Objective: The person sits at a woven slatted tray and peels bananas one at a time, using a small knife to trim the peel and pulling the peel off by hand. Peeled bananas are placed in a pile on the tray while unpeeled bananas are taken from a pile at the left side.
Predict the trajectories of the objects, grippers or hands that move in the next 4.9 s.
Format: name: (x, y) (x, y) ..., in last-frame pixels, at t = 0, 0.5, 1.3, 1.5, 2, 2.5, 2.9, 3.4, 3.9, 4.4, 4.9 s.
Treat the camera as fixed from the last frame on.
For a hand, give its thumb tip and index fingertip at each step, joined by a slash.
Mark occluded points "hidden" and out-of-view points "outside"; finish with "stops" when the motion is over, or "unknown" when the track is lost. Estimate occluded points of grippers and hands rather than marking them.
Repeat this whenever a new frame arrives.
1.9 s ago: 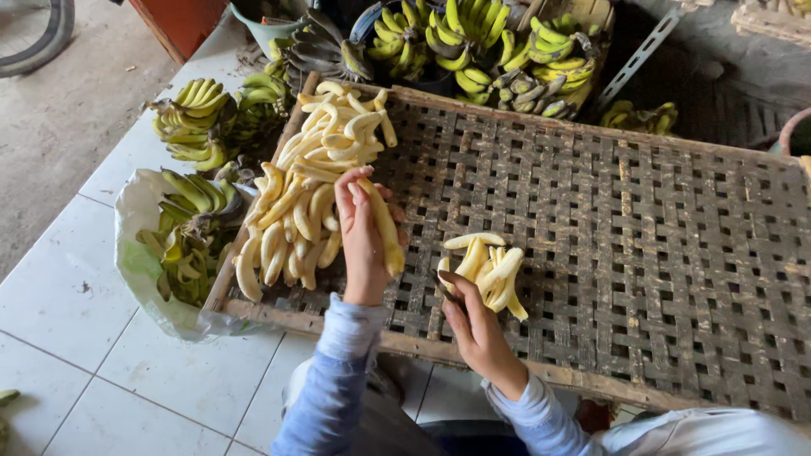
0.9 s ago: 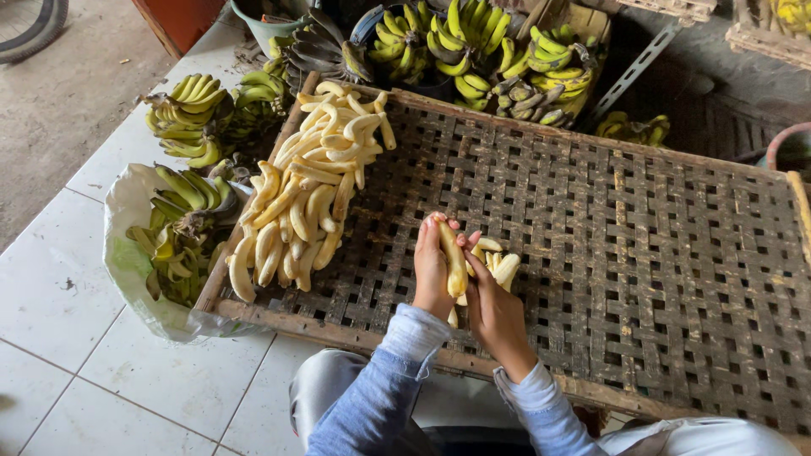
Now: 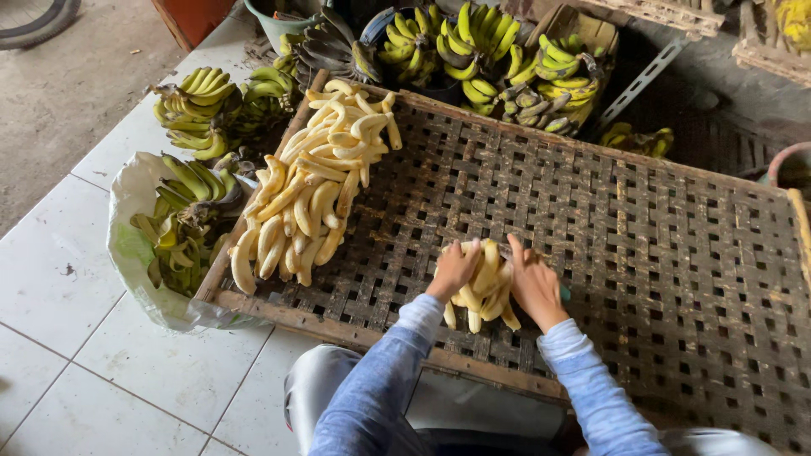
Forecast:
small knife with teal handle: (522, 263) (530, 268) (503, 273) (496, 289) (483, 310) hidden hidden hidden (504, 257) (537, 266) (514, 273)
peeled banana: hidden hidden (444, 225) (458, 261) (459, 252) (470, 259) (475, 262) (476, 265) (480, 270) (458, 282) (458, 282)
left hand: (480, 239)/(460, 244) (307, 182)/(279, 159) (413, 198)/(410, 176) (430, 204)/(439, 193) (424, 204)/(437, 196) (439, 210)/(457, 211) (453, 216)/(465, 222) (464, 224)/(486, 228) (468, 237)/(469, 234) (331, 148)/(277, 137) (340, 152)/(316, 137)
right hand: (519, 261)/(514, 230) (531, 282)/(545, 249) (506, 279)/(500, 255) (502, 301)/(491, 278) (488, 320)/(489, 288) (485, 300)/(491, 267) (487, 283)/(491, 252) (490, 263)/(496, 240) (514, 267)/(515, 239) (538, 277)/(556, 249) (513, 282)/(529, 252)

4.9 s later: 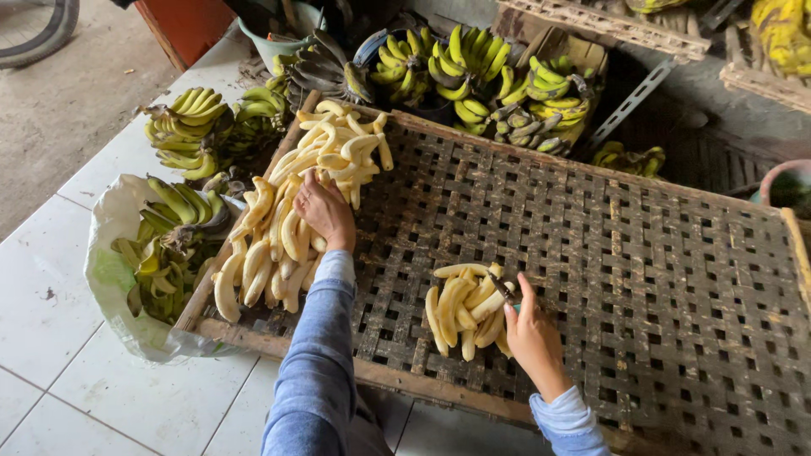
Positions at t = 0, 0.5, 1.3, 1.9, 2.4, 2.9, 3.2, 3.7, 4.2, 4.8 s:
small knife with teal handle: (508, 295) (497, 300) (476, 318) (463, 314) (456, 304) hidden hidden hidden (502, 271) (521, 291)
peeled banana: hidden (324, 179) (416, 242) (424, 245) (431, 245) (448, 257) (452, 255) (472, 278) (480, 291) (459, 308)
left hand: (331, 173)/(307, 158) (330, 178)/(308, 154) (384, 206)/(387, 182) (397, 207)/(395, 184) (410, 207)/(415, 191) (429, 219)/(436, 206) (435, 217)/(444, 205) (463, 245)/(476, 237) (482, 257)/(485, 253) (344, 195)/(337, 177)
right hand: (508, 304)/(523, 273) (499, 312)/(514, 282) (478, 324)/(468, 294) (467, 322)/(459, 292) (461, 314)/(464, 282) (466, 299)/(469, 269) (468, 285)/(468, 255) (484, 281)/(483, 255) (503, 279)/(512, 255) (521, 302)/(539, 273)

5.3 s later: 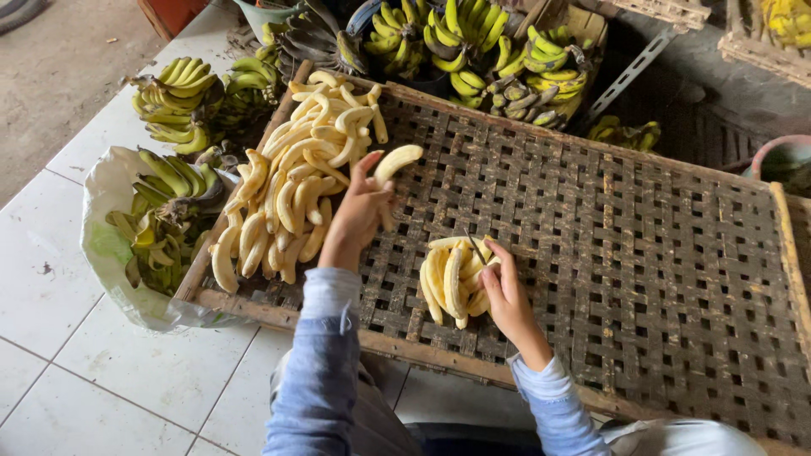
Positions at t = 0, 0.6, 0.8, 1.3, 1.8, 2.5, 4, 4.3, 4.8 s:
small knife with teal handle: (480, 256) (463, 276) (463, 274) (469, 264) hidden hidden (537, 252) (512, 252) (491, 258)
peeled banana: (389, 171) (445, 208) (445, 209) (447, 214) (458, 222) (454, 233) (470, 274) stops
left hand: (393, 185)/(380, 152) (425, 188)/(460, 188) (425, 188)/(458, 190) (431, 196)/(461, 200) (424, 185)/(459, 173) (428, 188)/(440, 187) (314, 192)/(275, 183) (300, 171)/(279, 173) (305, 161)/(287, 133)
right hand: (485, 272)/(486, 245) (467, 289)/(474, 254) (469, 287)/(475, 253) (467, 270)/(472, 238) (479, 274)/(483, 243) (471, 256)/(472, 224) (535, 263)/(555, 231) (513, 266)/(532, 235) (491, 273)/(503, 240)

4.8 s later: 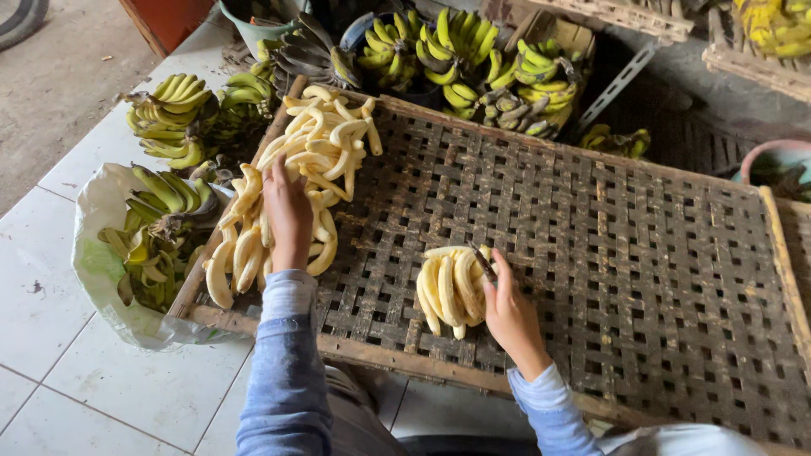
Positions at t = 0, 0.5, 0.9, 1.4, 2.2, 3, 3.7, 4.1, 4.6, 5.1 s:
small knife with teal handle: (487, 267) (445, 298) (446, 292) (448, 283) hidden hidden (521, 265) (508, 268) (486, 284) (482, 291)
peeled banana: (267, 218) (405, 239) (415, 238) (422, 239) (443, 246) (474, 266) (476, 271) (476, 271) hidden hidden
peeled banana: (327, 250) (327, 250) (327, 250) (327, 250) (327, 250) (327, 250) (327, 229) (339, 237) (354, 249) (368, 256)
left hand: (299, 175)/(281, 148) (370, 203)/(383, 203) (376, 198)/(393, 201) (389, 198)/(405, 201) (426, 203)/(439, 210) (462, 237)/(483, 236) (332, 247)/(321, 227) (338, 248)/(324, 217) (378, 264)/(342, 236) (374, 255)/(357, 234)
right hand: (487, 282)/(498, 250) (452, 311)/(447, 277) (452, 305)/(449, 271) (449, 293)/(452, 259) (457, 258)/(459, 227) (490, 260)/(495, 235) (524, 281)/(540, 244) (511, 284)/(527, 247) (489, 300)/(505, 263) (483, 308)/(504, 270)

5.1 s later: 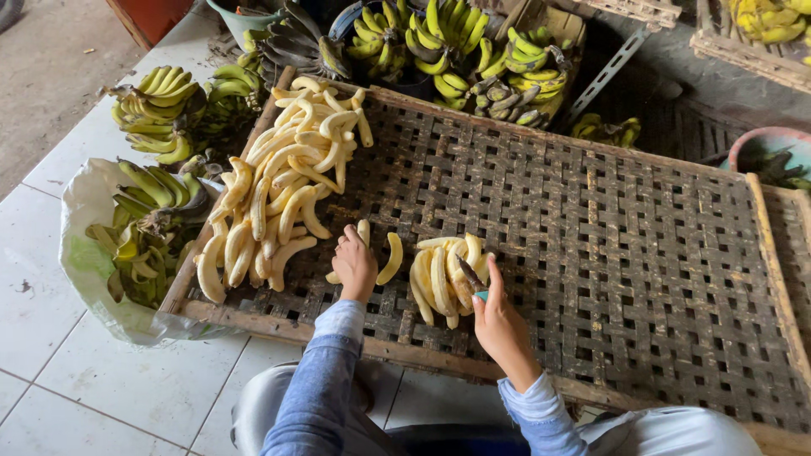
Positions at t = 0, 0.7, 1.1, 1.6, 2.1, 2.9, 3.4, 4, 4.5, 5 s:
small knife with teal handle: (474, 281) (481, 292) (465, 294) (460, 286) (458, 277) (451, 250) (481, 248) (506, 247) (530, 255) (595, 253)
peeled banana: (359, 247) (445, 223) (430, 220) (426, 220) (425, 220) (450, 237) (472, 257) (480, 261) (476, 254) (476, 254)
left hand: (366, 247)/(349, 227) (431, 194)/(443, 190) (403, 197)/(394, 171) (398, 193)/(404, 175) (400, 179)/(408, 157) (429, 195)/(440, 181) (467, 216)/(481, 213) (477, 225)/(493, 231) (299, 192)/(290, 171) (315, 196)/(292, 190)
right hand: (475, 297)/(495, 259) (488, 291)/(470, 271) (473, 306)/(469, 273) (468, 298)/(470, 266) (466, 291)/(468, 261) (468, 270)/(471, 238) (485, 261)/(489, 234) (502, 254)/(509, 236) (530, 259)/(545, 226) (594, 284)/(616, 243)

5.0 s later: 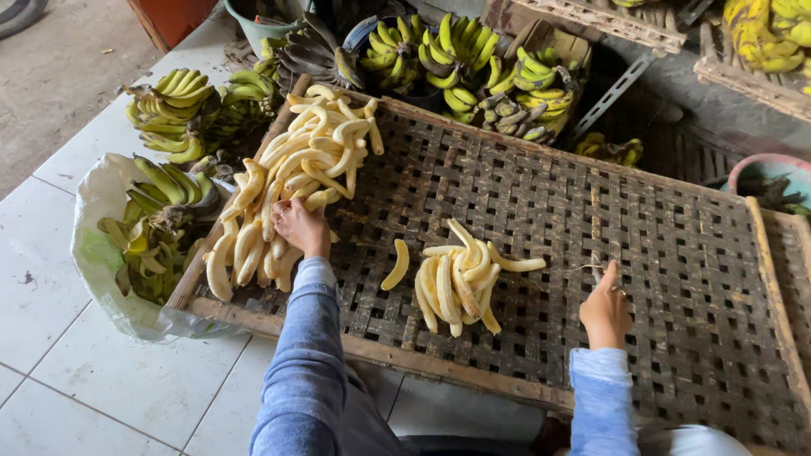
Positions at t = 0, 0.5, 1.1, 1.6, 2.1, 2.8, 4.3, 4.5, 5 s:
small knife with teal handle: (597, 270) (505, 266) (477, 283) (452, 298) hidden hidden (457, 285) (449, 286) (441, 285)
peeled banana: (286, 206) (392, 189) (424, 245) (426, 244) (439, 254) (463, 269) (478, 265) stops
curved peeled banana: (319, 216) (319, 216) (319, 216) (319, 216) (319, 216) (319, 216) (396, 207) (412, 229) (413, 232)
left hand: (323, 201)/(301, 194) (391, 171)/(370, 151) (393, 209)/(408, 203) (397, 206)/(413, 206) (416, 214)/(431, 217) (459, 231)/(472, 234) (377, 182)/(382, 171) (383, 203)/(387, 192) (379, 206)/(394, 203)
right hand: (595, 300)/(618, 261) (502, 277)/(514, 247) (475, 295)/(475, 263) (460, 310)/(459, 275) (461, 289)/(461, 254) (477, 262)/(482, 239) (463, 303)/(458, 275) (455, 302)/(447, 270) (447, 299)/(449, 263)

